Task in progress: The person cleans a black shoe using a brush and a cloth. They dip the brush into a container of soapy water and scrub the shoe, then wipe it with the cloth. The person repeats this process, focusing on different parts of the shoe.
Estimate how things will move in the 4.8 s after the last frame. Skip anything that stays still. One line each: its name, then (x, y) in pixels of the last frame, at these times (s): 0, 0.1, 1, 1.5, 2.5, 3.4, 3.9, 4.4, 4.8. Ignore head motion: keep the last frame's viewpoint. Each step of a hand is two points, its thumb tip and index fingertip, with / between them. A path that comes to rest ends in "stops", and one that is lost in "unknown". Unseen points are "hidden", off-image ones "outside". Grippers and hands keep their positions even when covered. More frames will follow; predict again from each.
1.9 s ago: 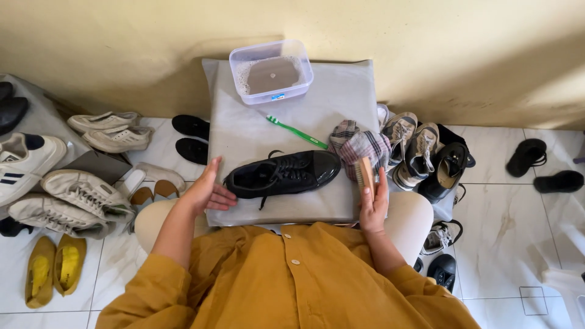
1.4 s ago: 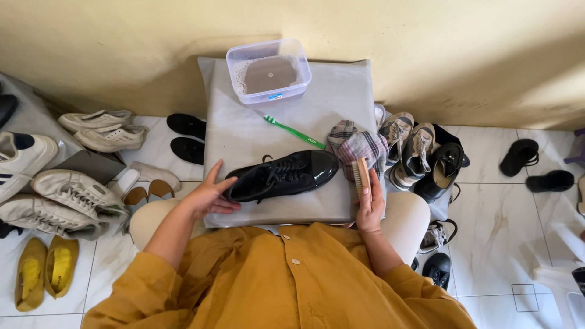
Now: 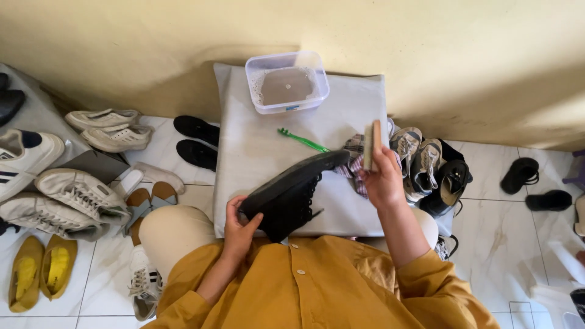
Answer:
black high-top sneaker: (289, 194) (289, 192) (290, 193) (288, 191) (289, 195) (290, 198) (296, 193) (296, 194) (298, 181)
wooden scrub brush: (373, 146) (352, 111) (287, 85) (305, 60) (308, 172) (307, 174) (324, 155) (336, 148) (283, 189)
left hand: (263, 214)/(247, 197) (264, 211)/(249, 192) (261, 212)/(253, 191) (264, 207)/(252, 188) (271, 210)/(258, 187) (277, 219)/(259, 189) (280, 222)/(260, 193) (281, 222)/(260, 192) (275, 218)/(258, 195)
right hand: (374, 151)/(374, 146) (352, 122)/(356, 112) (294, 94)/(294, 80) (307, 77)/(315, 60) (313, 186)/(312, 165) (304, 191)/(302, 172) (313, 178)/(317, 155) (327, 165)/(333, 142) (287, 204)/(283, 186)

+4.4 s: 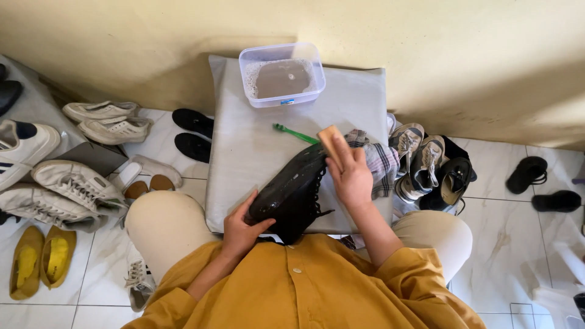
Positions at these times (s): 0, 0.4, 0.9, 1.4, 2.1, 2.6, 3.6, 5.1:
black high-top sneaker: (292, 192) (295, 179) (286, 189) (285, 187) (285, 189) (289, 186) (291, 189) (287, 191)
wooden scrub brush: (334, 145) (279, 187) (301, 163) (315, 155) (333, 142) (288, 175) (292, 177) (293, 180)
left hand: (276, 221)/(255, 189) (270, 215)/(254, 192) (264, 210)/(251, 189) (262, 208)/(250, 188) (266, 210)/(253, 188) (264, 210)/(252, 189) (274, 219)/(256, 191) (270, 213)/(255, 188)
right hand: (325, 163)/(331, 139) (282, 202)/(278, 184) (305, 177)/(307, 154) (314, 167)/(319, 144) (324, 161)/(331, 137) (290, 193)/(289, 173) (290, 195)/(290, 170) (295, 196)/(297, 173)

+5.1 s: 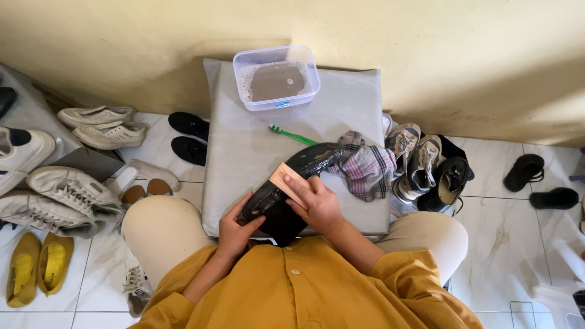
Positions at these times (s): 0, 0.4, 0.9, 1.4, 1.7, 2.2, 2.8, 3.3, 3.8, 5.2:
black high-top sneaker: (283, 194) (284, 191) (283, 189) (281, 189) (282, 189) (281, 191) (282, 191) (289, 181) (291, 178) (283, 189)
wooden scrub brush: (290, 183) (346, 148) (345, 144) (315, 153) (340, 143) (343, 145) (331, 148) (266, 200) (277, 184) (343, 140)
left hand: (267, 217)/(252, 191) (259, 214)/(247, 191) stops
right hand: (291, 199)/(293, 176) (337, 155)/(348, 136) (337, 153)/(347, 134) (311, 170)/(316, 147) (332, 155)/(342, 135) (335, 155)/(345, 134) (324, 163)/(332, 140) (272, 217)/(266, 198) (278, 205)/(279, 180) (341, 151)/(348, 132)

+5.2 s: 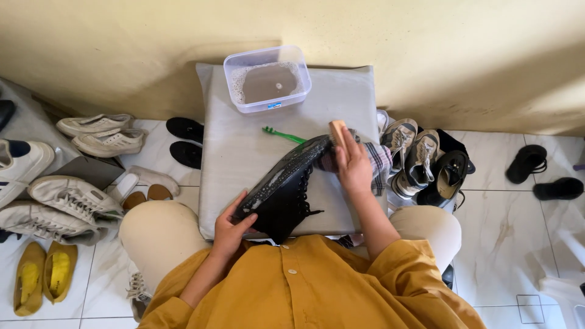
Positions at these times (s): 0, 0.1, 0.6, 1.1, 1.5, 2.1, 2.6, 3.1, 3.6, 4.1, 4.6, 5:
black high-top sneaker: (280, 188) (280, 189) (279, 188) (279, 188) (278, 187) (269, 183) (254, 163) (261, 167) (268, 177) stops
wooden scrub brush: (339, 138) (342, 142) (341, 140) (341, 140) (335, 137) (339, 142) (336, 148) (349, 150) (323, 127) (324, 172) (322, 164) (324, 150)
left hand: (256, 213)/(243, 191) (256, 214)/(243, 191) (255, 213)/(243, 191) (254, 213)/(242, 191) (255, 214)/(243, 191) (233, 198)/(234, 199) (203, 187)/(197, 172) (222, 178)/(227, 183) (226, 187)/(230, 197) (227, 190)/(232, 203) (228, 191)/(231, 207) (225, 191)/(229, 210)
right hand: (338, 148)/(344, 129) (341, 148)/(348, 130) (338, 149)/(347, 127) (340, 147)/(346, 129) (333, 148)/(339, 128) (333, 154)/(344, 133) (334, 159)/(350, 137) (346, 164)/(364, 144) (328, 134)/(330, 123) (323, 184)/(330, 163) (317, 178)/(328, 155) (322, 167)/(328, 143)

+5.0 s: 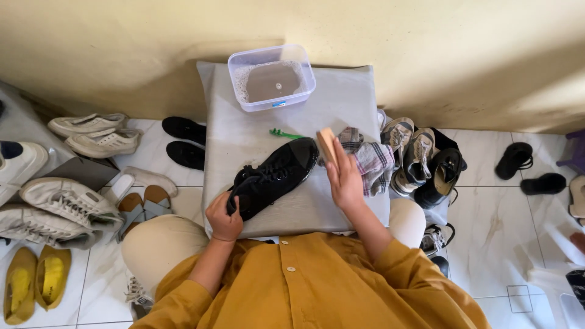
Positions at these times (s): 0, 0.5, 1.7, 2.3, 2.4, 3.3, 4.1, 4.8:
black high-top sneaker: (272, 177) (275, 176) (264, 173) (259, 160) (258, 162) (273, 172) (278, 178) (275, 181)
wooden scrub brush: (328, 149) (298, 192) (264, 215) (250, 212) (254, 212) (327, 111) (323, 115) (323, 115)
plaid cloth: (370, 162) (370, 162) (370, 162) (370, 162) (370, 162) (370, 162) (329, 128) (296, 136)
left hand: (232, 191)/(235, 209) (235, 190)/(238, 201) (215, 170)/(226, 176) (208, 176)/(220, 177) (208, 174)/(220, 177) (239, 198)/(244, 208) (238, 199)/(244, 213) (241, 198)/(247, 208)
right hand: (326, 166)/(332, 142) (303, 210)/(303, 185) (276, 221)/(271, 196) (263, 223)/(257, 196) (269, 220)/(260, 197) (326, 125)/(347, 98) (331, 132)/(334, 113) (298, 143)/(305, 135)

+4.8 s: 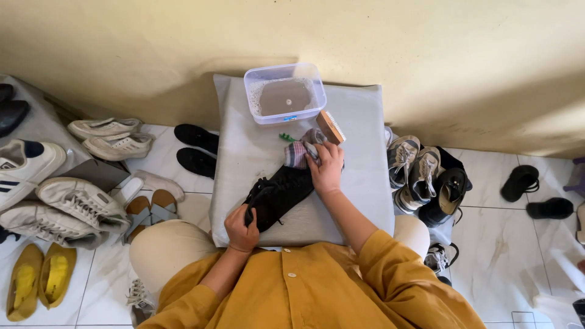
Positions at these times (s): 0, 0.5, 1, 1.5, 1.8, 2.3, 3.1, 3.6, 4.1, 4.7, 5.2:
black high-top sneaker: (282, 192) (288, 183) (273, 183) (253, 175) (257, 168) (224, 181) (184, 204) (285, 194) (276, 219) (278, 215) (283, 209)
plaid cloth: (304, 149) (286, 200) (338, 175) (278, 170) (250, 218) (308, 207) (246, 201) (356, 185) (281, 172) (281, 173) (310, 172)
left hand: (249, 206)/(254, 217) (250, 205)/(255, 218) (229, 188)/(240, 194) (216, 175)/(224, 179) (215, 172)/(220, 179) (182, 189)/(194, 193) (141, 252)/(136, 239) (263, 222)/(275, 213) (286, 252)/(292, 249) (280, 243)/(288, 239) (268, 236)/(276, 229)
right hand: (306, 155)/(313, 148) (287, 210)/(290, 205) (342, 167)/(343, 169) (271, 192)/(273, 180) (238, 246)/(240, 241) (295, 228)/(295, 209) (237, 229)/(225, 210) (352, 203)/(352, 188) (289, 187)/(280, 172) (290, 176)/(286, 166) (318, 185)/(310, 166)

